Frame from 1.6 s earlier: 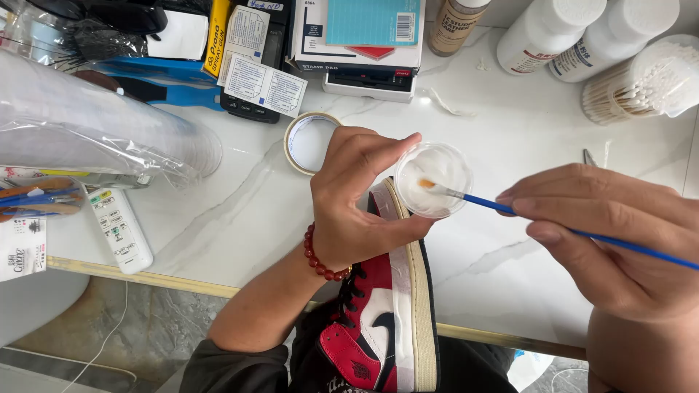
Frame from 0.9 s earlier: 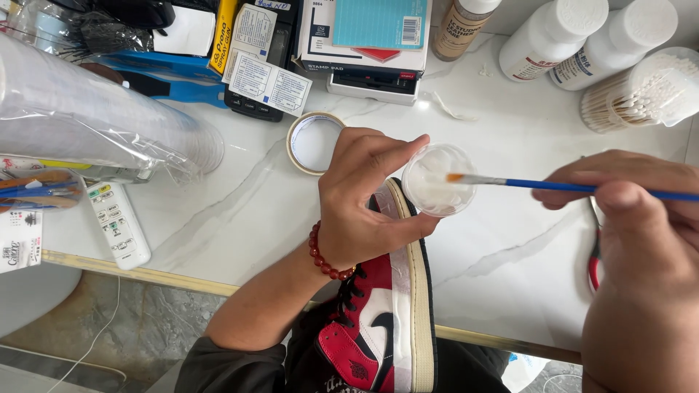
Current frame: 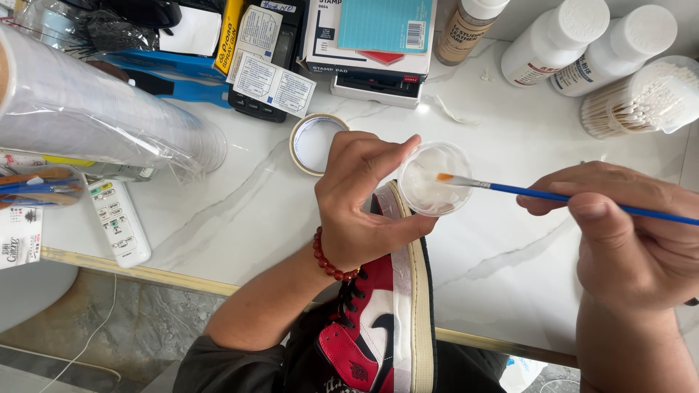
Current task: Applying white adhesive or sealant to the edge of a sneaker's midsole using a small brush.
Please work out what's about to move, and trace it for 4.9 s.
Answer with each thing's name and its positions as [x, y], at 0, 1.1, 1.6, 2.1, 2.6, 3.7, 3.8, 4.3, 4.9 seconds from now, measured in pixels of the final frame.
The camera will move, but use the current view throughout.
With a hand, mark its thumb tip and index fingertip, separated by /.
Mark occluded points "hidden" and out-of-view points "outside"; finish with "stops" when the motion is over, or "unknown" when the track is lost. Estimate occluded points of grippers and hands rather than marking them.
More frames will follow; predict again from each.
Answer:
small clear cup of white paste: [435, 179] [441, 171] [412, 154] [406, 159] stops
blue-handled paintbrush: [568, 199] [584, 163] [487, 218] [450, 221] [488, 186] [424, 178] [427, 170] [479, 143] [572, 277]
left hand: [432, 211]/[412, 144] [444, 211]/[416, 141] [415, 180]/[397, 110] [392, 179]/[398, 101] [387, 174]/[397, 102] [385, 169]/[391, 96] [386, 169]/[392, 96] [357, 181]/[357, 173] [332, 383]/[351, 339]
right hand: [583, 189]/[561, 197] [626, 155]/[583, 192] [508, 192]/[490, 214] [445, 218]/[444, 232] [478, 186]/[473, 200] [424, 164]/[423, 180] [426, 156]/[424, 175] [479, 142]/[470, 155] [596, 289]/[575, 289]

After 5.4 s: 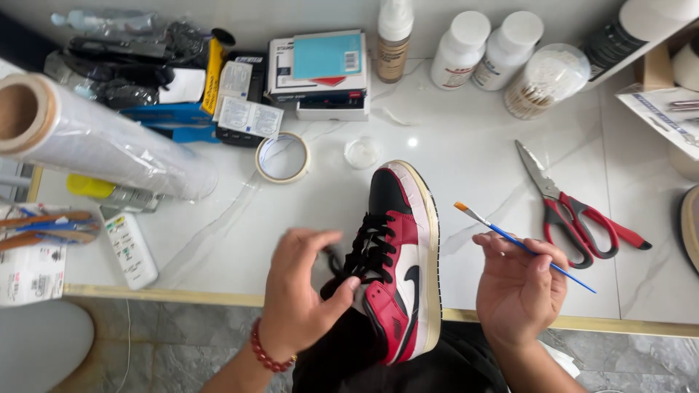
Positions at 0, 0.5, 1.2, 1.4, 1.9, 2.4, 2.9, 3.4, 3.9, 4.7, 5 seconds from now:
blue-handled paintbrush: [524, 247] [546, 202] [539, 170] [535, 174] [547, 175] [500, 184] [491, 188] [496, 186] [501, 174] [499, 176] [498, 170]
red, black and white sneaker: [400, 262] [361, 283] [389, 267] [385, 271] [397, 256] [399, 245] [398, 241] [398, 242] stops
left hand: [352, 277]/[334, 243] [376, 225]/[354, 175] [405, 222]/[376, 174] [407, 226]/[377, 193] [413, 221]/[383, 190] [411, 219]/[378, 182] [408, 214]/[373, 182] [408, 219]/[372, 182] [408, 223]/[374, 182] [400, 214]/[371, 186] [400, 213]/[371, 184]
right hand: [550, 260]/[527, 252] [559, 198]/[534, 203] [537, 164]/[521, 174] [535, 166]/[516, 183] [551, 167]/[530, 170] [492, 175]/[488, 174] [477, 172]/[481, 176] [485, 172]/[485, 178] [516, 168]/[509, 174] [495, 161]/[488, 173] [493, 158]/[487, 171]

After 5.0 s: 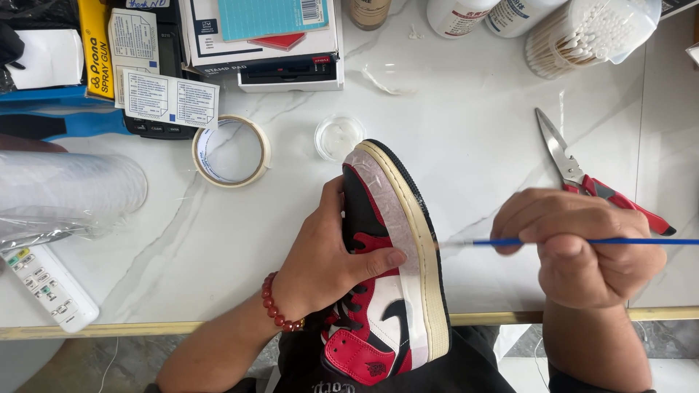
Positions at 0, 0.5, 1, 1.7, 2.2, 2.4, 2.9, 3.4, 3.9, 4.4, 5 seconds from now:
blue-handled paintbrush: [570, 241] [557, 252] [560, 246] [553, 253] [559, 242] [559, 243] [554, 242] [547, 240] [546, 237] [544, 206] [535, 200]
red, black and white sneaker: [390, 266] [393, 263] [388, 256] [388, 252] [397, 253] [396, 254] [392, 255] [387, 257] [388, 255] [391, 256] [387, 246]
left hand: [402, 259]/[362, 186] [401, 247]/[359, 184] [395, 249]/[332, 154] [397, 217]/[325, 134] [398, 259]/[391, 242] [388, 261]/[400, 236] [391, 268]/[396, 214] [390, 269]/[400, 251] [398, 268]/[369, 223] [399, 265]/[368, 219] [395, 259]/[368, 216]
right hand: [568, 228]/[546, 229] [513, 245]/[513, 253] [557, 234]/[537, 242] [597, 242]/[572, 245] [592, 225]/[580, 228] [593, 226]/[576, 229] [595, 227]/[573, 233] [599, 224]/[570, 227] [560, 221]/[538, 230] [525, 198]/[527, 220] [522, 188]/[522, 212]

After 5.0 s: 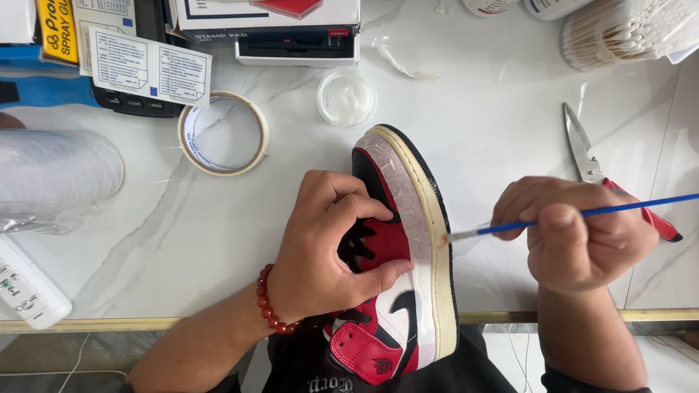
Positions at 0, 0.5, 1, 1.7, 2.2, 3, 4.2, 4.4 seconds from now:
blue-handled paintbrush: [570, 217] [562, 227] [564, 209] [557, 210] [556, 185] [556, 155] [551, 175] [557, 171]
left hand: [406, 267]/[381, 219] [403, 265]/[383, 218] [404, 259]/[382, 217] [406, 257]/[381, 215] [400, 261]/[382, 215] [390, 263]/[381, 220] [392, 269]/[389, 218] [392, 270]/[389, 219]
right hand: [560, 203]/[551, 227] [573, 208]/[541, 219] [586, 189]/[552, 202] [578, 193]/[546, 202] [597, 169]/[561, 174] [570, 137]/[540, 154] [556, 160]/[537, 182] [605, 137]/[578, 148]

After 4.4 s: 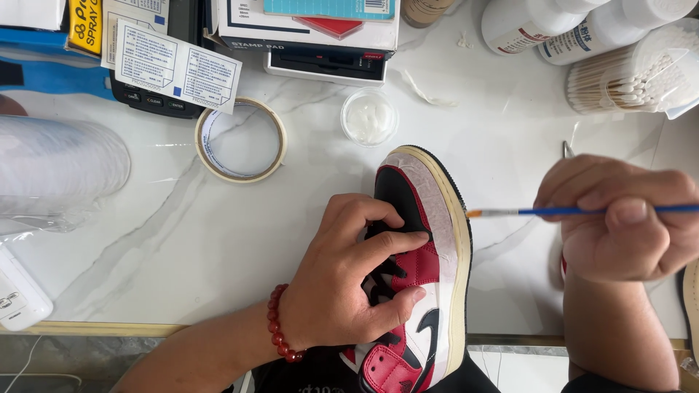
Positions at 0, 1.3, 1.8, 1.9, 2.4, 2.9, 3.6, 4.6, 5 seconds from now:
blue-handled paintbrush: [584, 211] [576, 249] [573, 214] [577, 226] [583, 228] [605, 279] [618, 327] [603, 371] [602, 381]
red, black and white sneaker: [418, 276] [418, 278] [418, 279] [419, 279] [417, 278] [421, 279] [428, 281] [433, 283] [435, 284]
right hand: [636, 185]/[606, 191] [594, 228]/[575, 225] [596, 197]/[566, 194] [577, 210]/[558, 207] [598, 206]/[570, 213] [573, 249]/[559, 252] [573, 300]/[562, 295] [556, 347]/[551, 343] [562, 350]/[556, 353]

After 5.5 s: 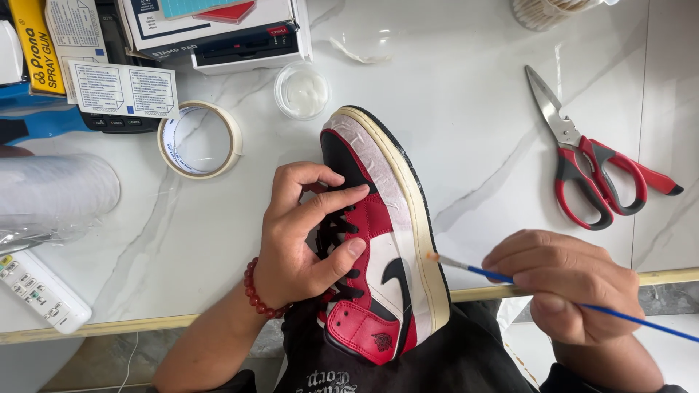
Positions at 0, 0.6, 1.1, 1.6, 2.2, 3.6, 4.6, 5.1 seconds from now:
blue-handled paintbrush: [565, 298] [533, 254] [546, 240] [540, 259] [538, 267] outside outside outside
red, black and white sneaker: [380, 237] [382, 245] [377, 248] [368, 251] [358, 246] [401, 196] [403, 184] [409, 202]
left hand: [359, 244]/[360, 192] [355, 245]/[356, 196] [350, 249]/[350, 201] [345, 264]/[341, 207] [310, 339]/[322, 322] [297, 275]/[284, 272] [298, 284]/[272, 261] [299, 287]/[278, 262]
right hand: [537, 286]/[523, 280] [516, 254]/[504, 254] [550, 234]/[524, 236] [547, 261]/[517, 252] [557, 270]/[523, 252] outside outside outside

